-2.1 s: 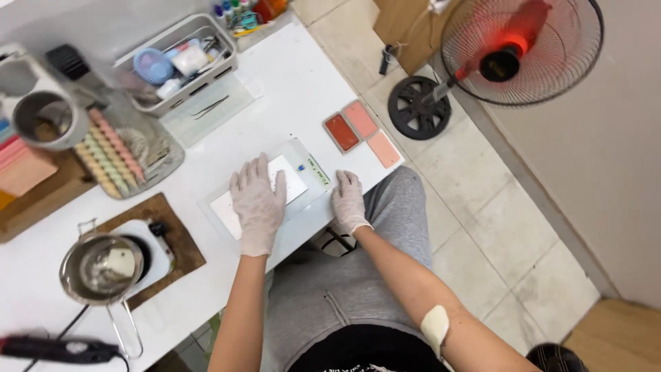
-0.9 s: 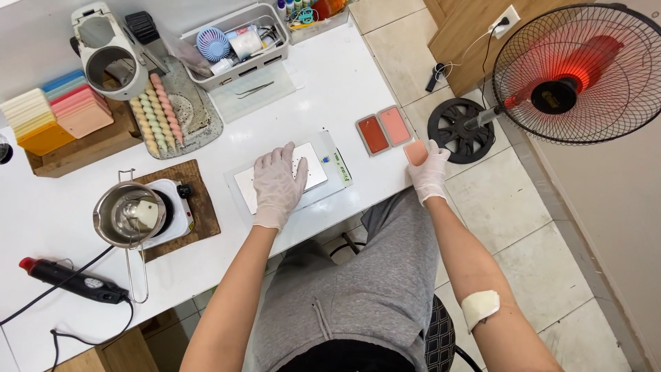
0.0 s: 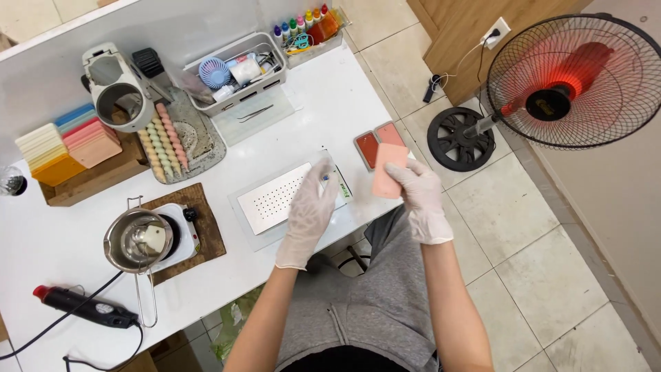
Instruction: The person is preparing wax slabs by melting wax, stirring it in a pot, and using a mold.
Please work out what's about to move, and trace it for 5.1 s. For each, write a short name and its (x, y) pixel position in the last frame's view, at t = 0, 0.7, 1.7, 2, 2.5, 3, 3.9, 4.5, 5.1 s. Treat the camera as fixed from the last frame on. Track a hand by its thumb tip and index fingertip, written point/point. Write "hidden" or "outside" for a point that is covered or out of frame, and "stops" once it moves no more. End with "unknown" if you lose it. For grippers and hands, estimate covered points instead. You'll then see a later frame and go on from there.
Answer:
peach-pink wax slab: (389, 170) (345, 186) (348, 191) (352, 178) (368, 178) (381, 151) (374, 190) (344, 192) (373, 212)
left hand: (335, 177)/(322, 157) (331, 165)/(353, 159) (347, 173)/(359, 164) (328, 166)/(358, 166) (363, 263)/(329, 212) unknown
right hand: (393, 164)/(396, 159) (368, 179)/(385, 139) (391, 178)/(387, 148) (363, 177)/(359, 153) (406, 166)/(356, 151) (424, 138)/(378, 108) (433, 154)/(431, 109) (366, 164)/(389, 130) (386, 197)/(361, 204)

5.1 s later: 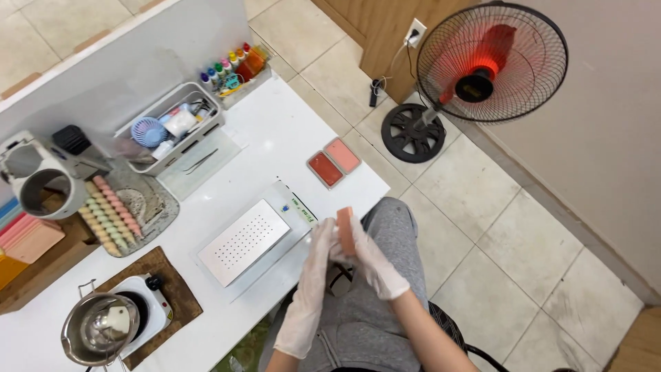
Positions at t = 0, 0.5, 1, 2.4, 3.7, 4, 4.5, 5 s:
peach-pink wax slab: (346, 231) (366, 175) (362, 170) (375, 177) stops
small metal stirring spoon: hidden hidden hidden hidden (74, 327) (73, 313) (82, 331) (74, 325)
left hand: (322, 236)/(327, 218) (269, 260)/(287, 249) (275, 251)/(295, 245) (150, 331)/(152, 310) outside/(133, 355) outside/(130, 347) (98, 366)/(148, 339) (99, 364)/(147, 338)
right hand: (354, 215)/(334, 225) (360, 183)/(379, 163) (357, 179)/(375, 159) (322, 167)/(325, 154) (66, 330)/(72, 317) (76, 312)/(75, 302) (85, 334)/(77, 330) (84, 318)/(74, 314)

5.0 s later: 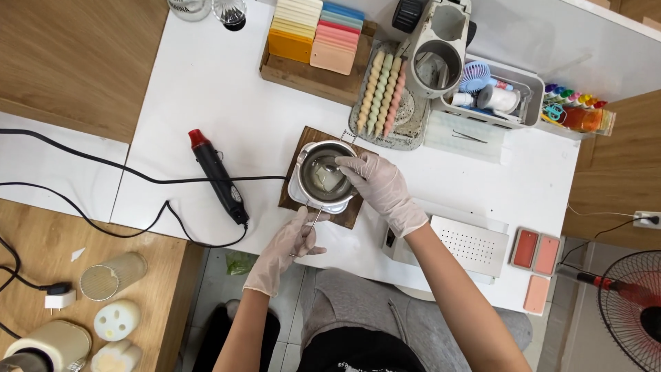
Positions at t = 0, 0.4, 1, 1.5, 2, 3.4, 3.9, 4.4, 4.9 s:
right hand: (342, 174)/(338, 162) (345, 185)/(337, 170) (339, 176)/(340, 162) (336, 174)/(338, 168) (334, 169)/(340, 167) (341, 169)/(345, 167) (344, 169)/(350, 168) (343, 172)/(348, 172) (346, 168)/(352, 168)

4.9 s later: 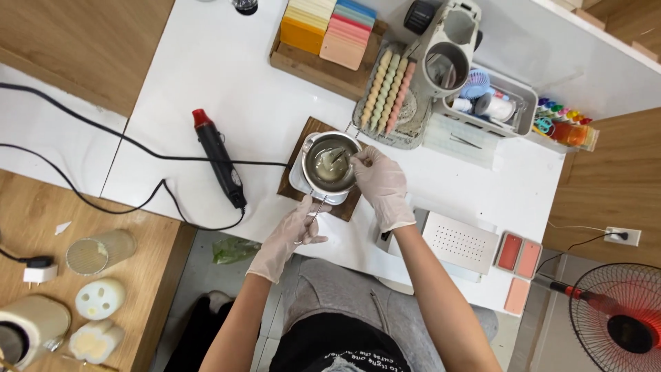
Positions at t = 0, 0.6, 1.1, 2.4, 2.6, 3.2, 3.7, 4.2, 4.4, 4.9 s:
small metal stirring spoon: (341, 156) (344, 156) (340, 167) (335, 158) (332, 167) (331, 164) (332, 162) (333, 156) stops
right hand: (353, 160)/(358, 161) (354, 162)/(356, 159) (347, 174)/(349, 169) (346, 165)/(350, 164) (339, 172)/(343, 172) (339, 170)/(346, 172) (339, 169)/(347, 170) (342, 163)/(349, 165) stops

